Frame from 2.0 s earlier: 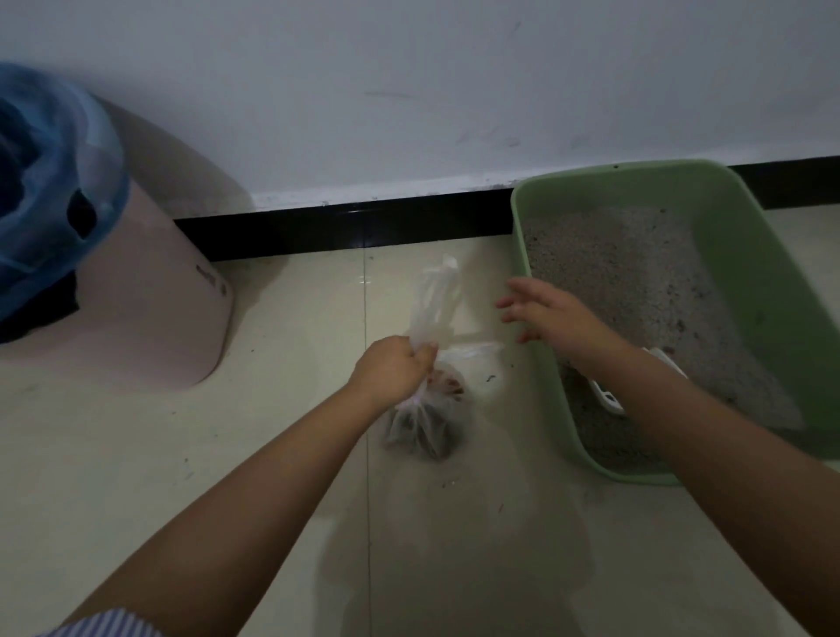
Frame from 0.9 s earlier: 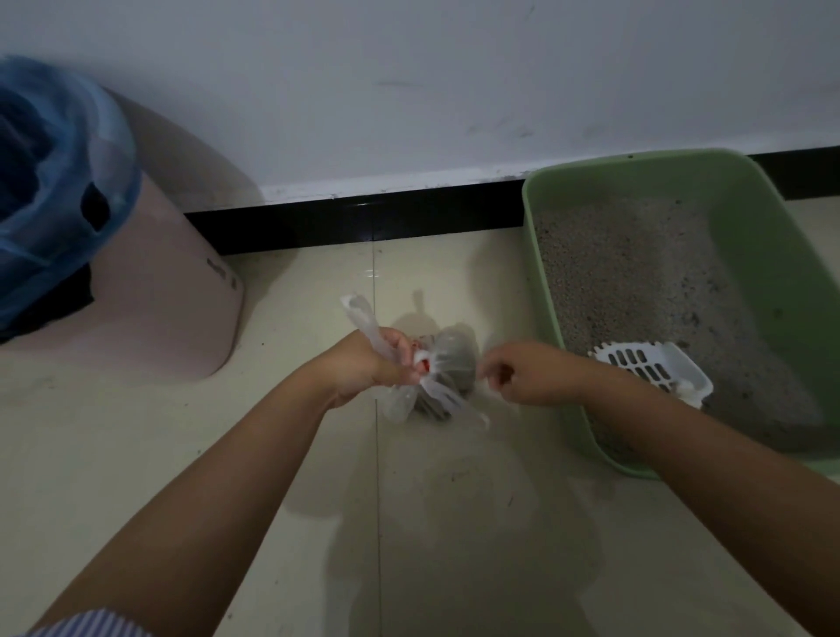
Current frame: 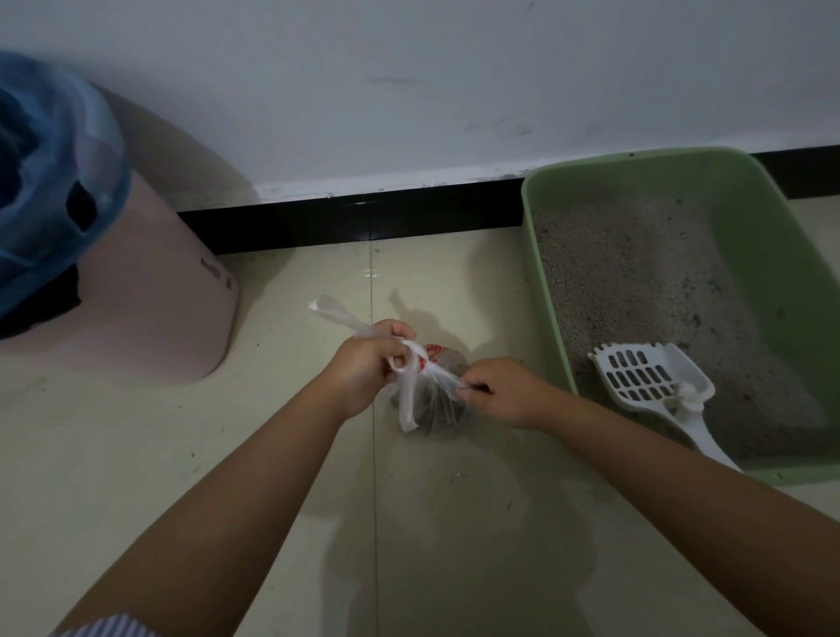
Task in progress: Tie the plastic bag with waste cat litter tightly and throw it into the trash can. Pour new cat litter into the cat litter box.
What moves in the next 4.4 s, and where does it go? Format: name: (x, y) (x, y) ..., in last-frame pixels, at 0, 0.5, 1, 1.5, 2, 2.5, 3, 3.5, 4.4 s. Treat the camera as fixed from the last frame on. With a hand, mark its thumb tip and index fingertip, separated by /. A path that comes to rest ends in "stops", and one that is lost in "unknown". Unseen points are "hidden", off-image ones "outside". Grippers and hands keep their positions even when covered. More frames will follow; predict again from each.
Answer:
small clear plastic bag of waste litter: (430, 391) (432, 396) (438, 406) (431, 419) (424, 403) (408, 326) outside (70, 275) (70, 275)
left hand: (401, 353)/(410, 342) (427, 360)/(431, 346) (432, 361)/(435, 355) (357, 344)/(359, 389) (396, 395)/(394, 397) (339, 244)/(340, 258) outside outside (543, 322)/(542, 277)
right hand: (451, 389)/(467, 401) (463, 419)/(481, 426) (441, 359)/(435, 361) (452, 407)/(455, 406) (431, 441)/(436, 385) (390, 273)/(417, 306) outside outside/(12, 176) (620, 342)/(622, 339)

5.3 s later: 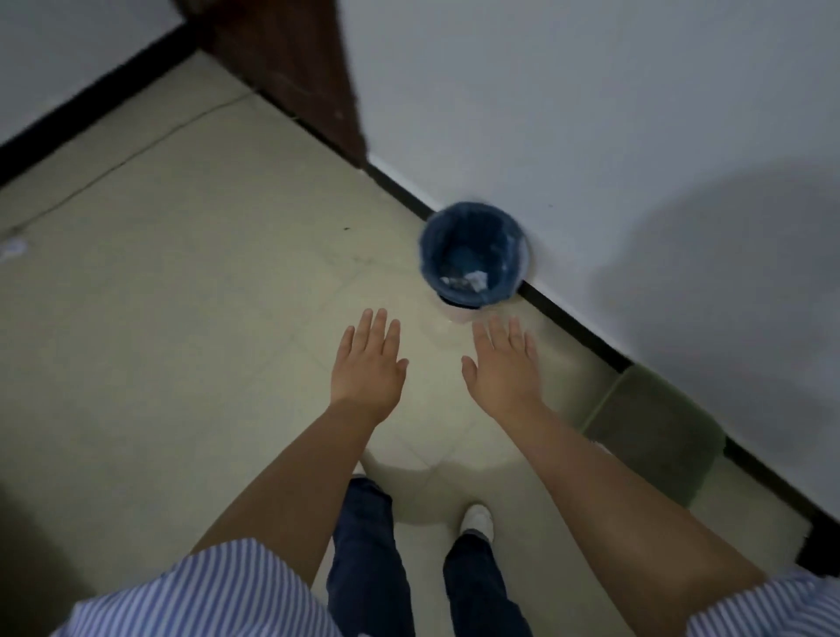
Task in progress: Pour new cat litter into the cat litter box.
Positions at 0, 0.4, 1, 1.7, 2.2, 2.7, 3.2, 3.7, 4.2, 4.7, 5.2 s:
blue, white and orange cat litter bag: hidden outside outside outside outside outside outside outside outside outside (43, 350)
left hand: (404, 348)/(392, 305) (29, 348)/(6, 319) outside outside outside outside outside outside outside outside outside
right hand: (465, 349)/(478, 310) (78, 298)/(93, 261) outside outside outside outside outside outside outside outside outside

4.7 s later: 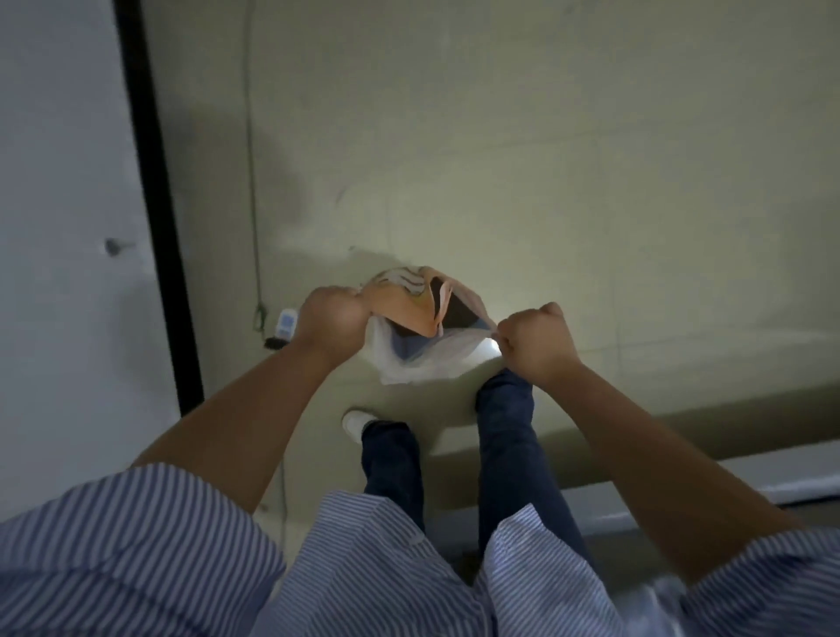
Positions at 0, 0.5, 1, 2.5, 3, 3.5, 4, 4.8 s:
blue, white and orange cat litter bag: (424, 324) (681, 193) outside outside outside outside outside outside
left hand: (319, 339)/(337, 342) (690, 102)/(662, 131) outside outside outside outside outside outside
right hand: (496, 326)/(504, 337) outside outside outside outside outside outside outside

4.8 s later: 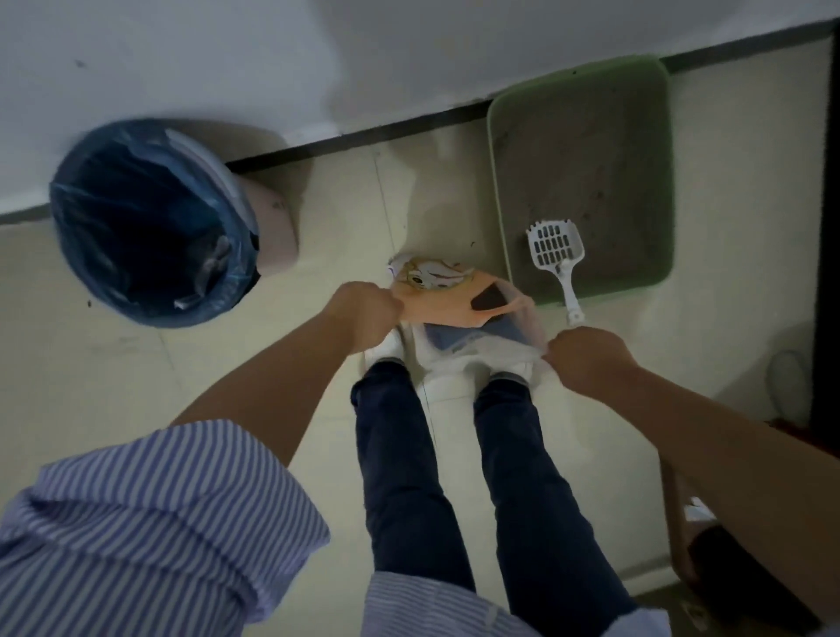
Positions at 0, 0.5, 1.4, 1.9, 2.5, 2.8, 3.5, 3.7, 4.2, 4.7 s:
blue, white and orange cat litter bag: (462, 313) (401, 318) (402, 301) (426, 299) (574, 293) (726, 234) outside outside (826, 302) outside
left hand: (379, 305)/(383, 302) (341, 373)/(343, 372) (378, 338)/(365, 350) (405, 349)/(394, 354) (568, 350)/(538, 363) outside/(785, 295) (829, 238)/(762, 230) (811, 263)/(765, 257) outside outside
right hand: (548, 348)/(552, 347) (480, 273)/(478, 270) (476, 267)/(486, 266) (533, 348)/(543, 308) (587, 461)/(595, 391) (723, 347)/(734, 305) outside outside outside outside

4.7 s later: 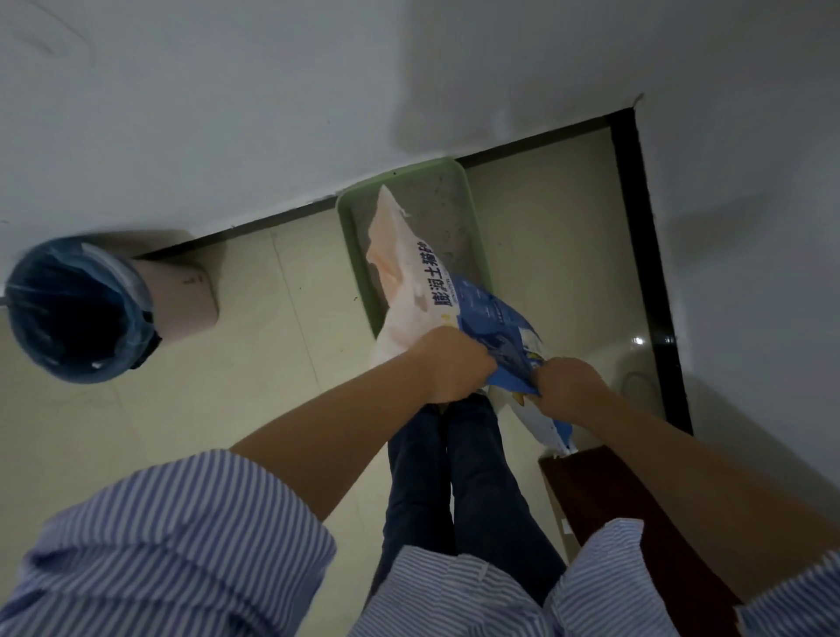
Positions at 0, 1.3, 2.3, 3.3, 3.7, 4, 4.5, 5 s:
blue, white and orange cat litter bag: (470, 326) (479, 373) (456, 351) (433, 348) (427, 354) (441, 358) (440, 350) (417, 328)
left hand: (473, 357)/(460, 375) (401, 402)/(419, 381) (399, 320)/(407, 306) (362, 324)/(374, 315) (376, 340)/(401, 331) (415, 358)/(403, 371) (432, 341)/(416, 367) (401, 396)/(423, 397)
right hand: (536, 385)/(549, 404) (542, 433)/(547, 439) (511, 419)/(524, 440) (474, 423)/(483, 442) (486, 428)/(487, 445) (493, 428)/(500, 433) (508, 420)/(508, 414) (517, 472)/(513, 446)

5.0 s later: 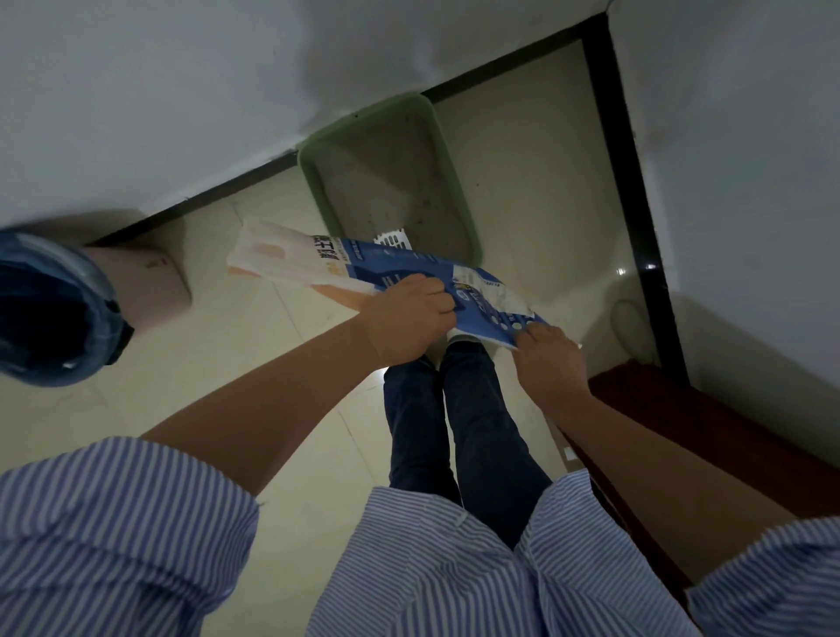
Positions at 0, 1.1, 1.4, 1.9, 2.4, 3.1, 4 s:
blue, white and orange cat litter bag: (409, 273) (436, 289) (436, 279) (435, 279) (431, 295) (472, 297) (515, 343)
left hand: (403, 345)/(426, 342) (418, 292)/(415, 312) (409, 299)/(419, 305) (399, 304)/(415, 304) (395, 317)/(409, 318) (413, 321)/(444, 320) (451, 392)/(486, 382)
right hand: (527, 405)/(520, 381) (516, 419)/(516, 401) (500, 396)/(508, 390) (496, 416)/(508, 398) (503, 427)/(509, 406) (532, 434)/(540, 426) (569, 430)/(570, 425)

